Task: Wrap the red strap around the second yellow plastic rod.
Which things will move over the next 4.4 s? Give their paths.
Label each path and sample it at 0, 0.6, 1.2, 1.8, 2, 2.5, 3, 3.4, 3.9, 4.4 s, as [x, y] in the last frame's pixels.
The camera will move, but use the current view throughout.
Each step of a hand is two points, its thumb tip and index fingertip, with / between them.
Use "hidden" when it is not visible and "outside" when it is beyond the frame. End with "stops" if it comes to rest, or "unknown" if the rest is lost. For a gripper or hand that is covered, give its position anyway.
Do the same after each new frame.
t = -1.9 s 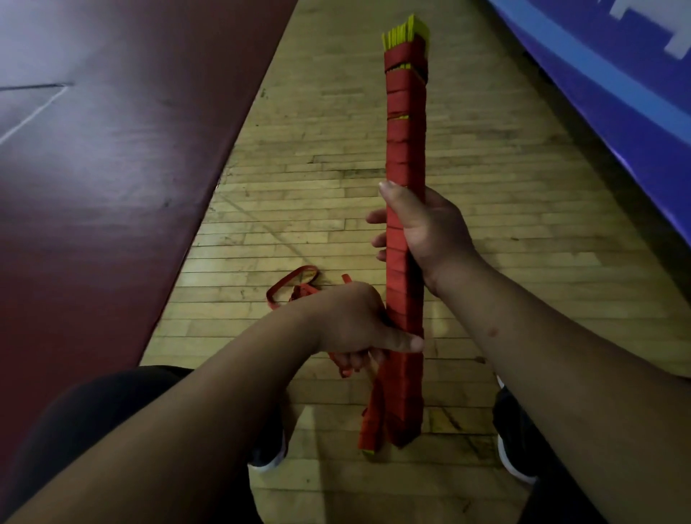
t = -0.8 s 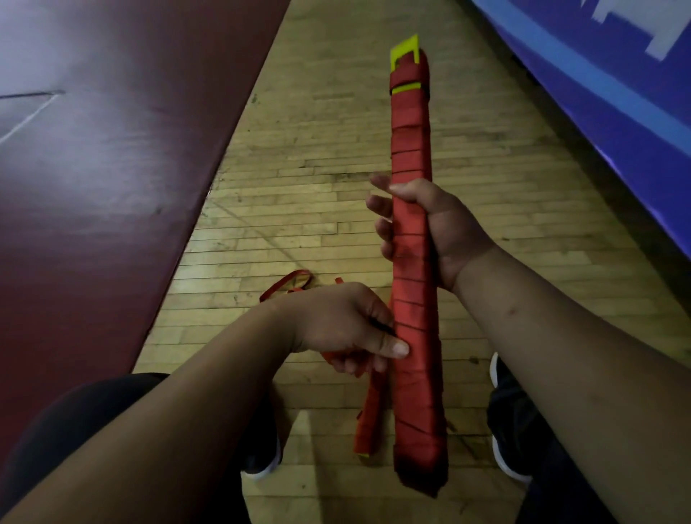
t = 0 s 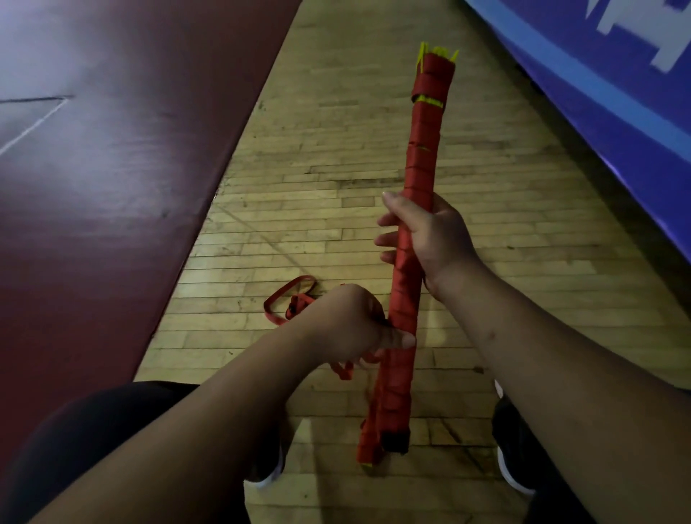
yellow plastic rod bundle wrapped in red: [410, 257] [430, 277] [415, 277] [397, 271] [400, 270] [431, 281] [426, 289] [408, 287] [407, 273] [430, 283]
red strap: [300, 303] [348, 382] [333, 369] [298, 305] [297, 306] [341, 383] [332, 373] [319, 367] [300, 306] [304, 303]
left hand: [411, 336]/[382, 344] [409, 381]/[405, 386] [386, 355]/[379, 360] [405, 349]/[371, 364] [406, 346]/[374, 358] [415, 382]/[407, 386] [408, 356]/[398, 377] [386, 350]/[375, 365] [416, 356]/[381, 351] [415, 400]/[420, 391]
right hand: [385, 194]/[388, 203] [421, 181]/[365, 175] [390, 198]/[370, 194] [377, 211]/[380, 208] [378, 201]/[380, 206] [434, 159]/[377, 153] [416, 175]/[391, 174] [383, 197]/[380, 197] [396, 188]/[396, 192] [448, 158]/[366, 176]

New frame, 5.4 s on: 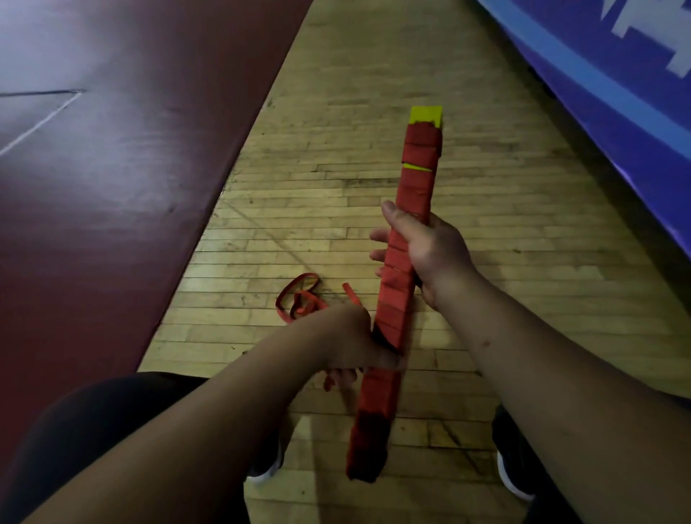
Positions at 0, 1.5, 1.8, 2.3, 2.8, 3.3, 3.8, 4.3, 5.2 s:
yellow plastic rod bundle wrapped in red: [396, 292] [414, 301] [400, 307] [404, 307] [430, 289] [442, 301] [420, 303] [425, 299] [417, 289]
red strap: [304, 303] [338, 366] [328, 368] [338, 372] [336, 374] [351, 365] [341, 362] [347, 369] [338, 356]
left hand: [401, 361]/[378, 366] [392, 369]/[397, 367] [370, 368]/[375, 370] [401, 360]/[377, 364] [417, 347]/[399, 363] [424, 348]/[404, 364] [398, 360]/[400, 366] [419, 346]/[415, 351] [391, 361]/[392, 358]
right hand: [382, 202]/[385, 212] [389, 193]/[368, 204] [366, 214]/[363, 223] [386, 201]/[379, 217] [460, 149]/[378, 163] [443, 172]/[399, 174] [389, 200]/[368, 204] [411, 175]/[381, 191] [386, 200]/[364, 201]

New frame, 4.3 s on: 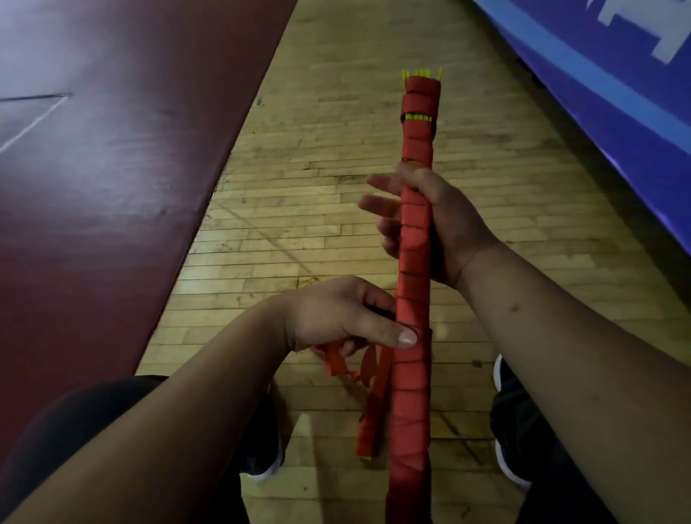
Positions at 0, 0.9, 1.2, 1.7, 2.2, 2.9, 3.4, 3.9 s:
yellow plastic rod bundle wrapped in red: [413, 292] [406, 282] [384, 290] [387, 282] [418, 291] [397, 299] [393, 296] [411, 288]
red strap: [339, 363] [330, 351] [329, 358] [337, 360] [343, 366] [334, 357] [342, 366] [349, 363]
left hand: [409, 338]/[406, 343] [383, 354]/[384, 352] [385, 351]/[370, 353] [396, 329]/[373, 337] [414, 345]/[396, 354] [374, 332]/[367, 343] [398, 335]/[378, 339] [398, 323]/[394, 342]
right hand: [396, 168]/[367, 186] [372, 194]/[351, 196] [351, 216]/[352, 206] [367, 200]/[365, 200] [423, 160]/[361, 167] [373, 185]/[362, 199] [361, 197]/[365, 204] [425, 155]/[383, 175]

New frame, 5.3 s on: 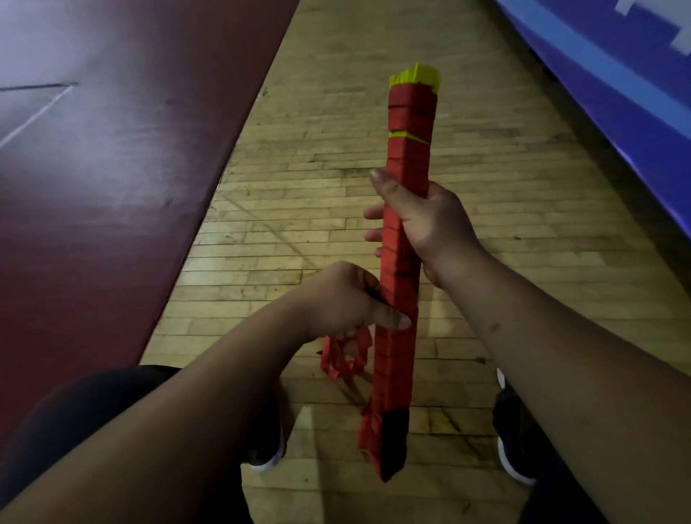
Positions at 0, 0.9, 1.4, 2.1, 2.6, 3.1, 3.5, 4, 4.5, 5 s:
yellow plastic rod bundle wrapped in red: [401, 270] [421, 283] [407, 285] [429, 274] [423, 279] [394, 275] [393, 271] [421, 295] [414, 295] [385, 296]
red strap: [345, 357] [357, 363] [348, 364] [370, 364] [357, 355] [349, 361] [348, 357] [362, 376] [359, 365] [340, 364]
left hand: [406, 322]/[390, 318] [408, 321]/[403, 329] [412, 331]/[395, 331] [416, 337]/[413, 340] [410, 320]/[408, 327] [411, 307]/[379, 327] [404, 309]/[380, 316] [415, 346]/[401, 349] [395, 330]/[396, 335] [404, 318]/[364, 331]
right hand: [372, 173]/[379, 189] [392, 169]/[363, 192] [366, 194]/[367, 206] [433, 152]/[365, 171] [401, 171]/[367, 179] [366, 209]/[369, 210] [364, 203]/[363, 211] [416, 164]/[355, 172] [378, 190]/[353, 191] [362, 208]/[368, 212]

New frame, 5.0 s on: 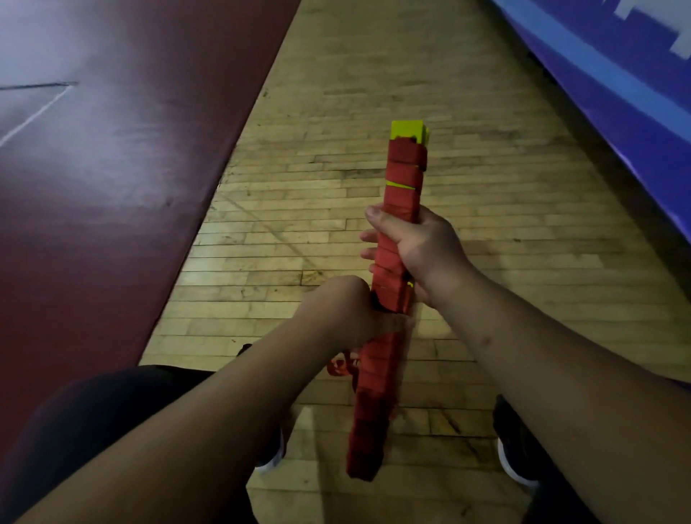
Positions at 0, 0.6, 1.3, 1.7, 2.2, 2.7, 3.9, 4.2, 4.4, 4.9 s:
yellow plastic rod bundle wrapped in red: [389, 297] [417, 304] [418, 318] [393, 314] [393, 311] [426, 314] [383, 265] [368, 225] [368, 229] [344, 246]
red strap: [343, 365] [364, 380] [370, 374] [347, 369] [349, 358] [372, 382] [361, 329] [351, 328] [344, 324] [311, 337]
left hand: [407, 319]/[367, 332] [417, 341]/[390, 343] [405, 332]/[403, 336] [417, 321]/[376, 338] [411, 322]/[384, 330] [436, 332]/[415, 348] [374, 240]/[357, 263] [354, 215]/[363, 239] [351, 212]/[344, 243] [342, 214]/[338, 251]
right hand: [366, 210]/[371, 214] [429, 151]/[355, 175] [379, 195]/[369, 200] [366, 204]/[377, 213] [377, 190]/[369, 207] [421, 160]/[378, 170] [405, 176]/[367, 253] [381, 240]/[348, 287] [374, 250]/[355, 280] [338, 284]/[351, 269]

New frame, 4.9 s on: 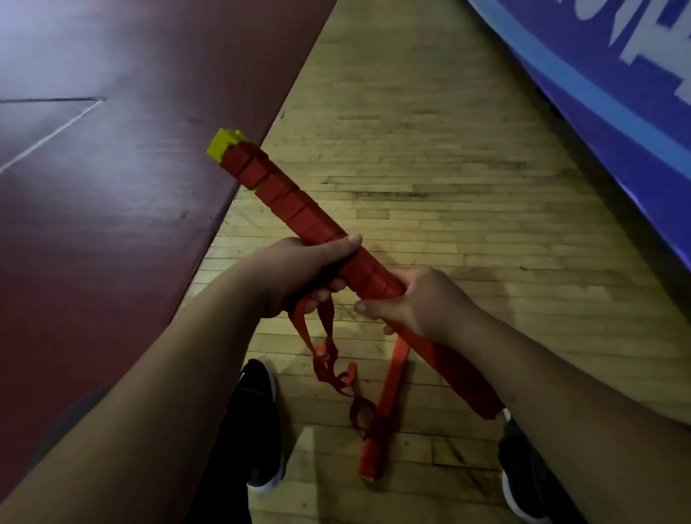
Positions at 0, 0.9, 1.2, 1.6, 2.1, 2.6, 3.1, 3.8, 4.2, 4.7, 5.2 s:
yellow plastic rod bundle wrapped in red: [362, 270] [380, 253] [377, 249] [366, 253] [368, 258] [380, 252] [368, 257] [379, 261] [379, 260] [364, 252] [365, 262]
red strap: [326, 357] [345, 337] [323, 348] [333, 352] [337, 348] [341, 343] [333, 341] [344, 342] [331, 341] stops
left hand: [362, 240]/[355, 274] [354, 213]/[348, 253] [352, 218]/[349, 247] [354, 221]/[339, 260] [345, 211]/[339, 244] [352, 207]/[353, 247] [342, 229]/[342, 253] [348, 201]/[339, 240] [346, 218]/[337, 258] [341, 228]/[335, 249] [341, 230]/[335, 257]
right hand: [355, 306]/[366, 292] [389, 291]/[355, 302] [376, 292]/[367, 282] [357, 293]/[371, 277] [370, 272]/[360, 289] [389, 267]/[356, 299] [369, 284]/[365, 290] [389, 272]/[337, 317] [378, 288]/[355, 299] [362, 295]/[360, 290] [358, 295]/[368, 285]

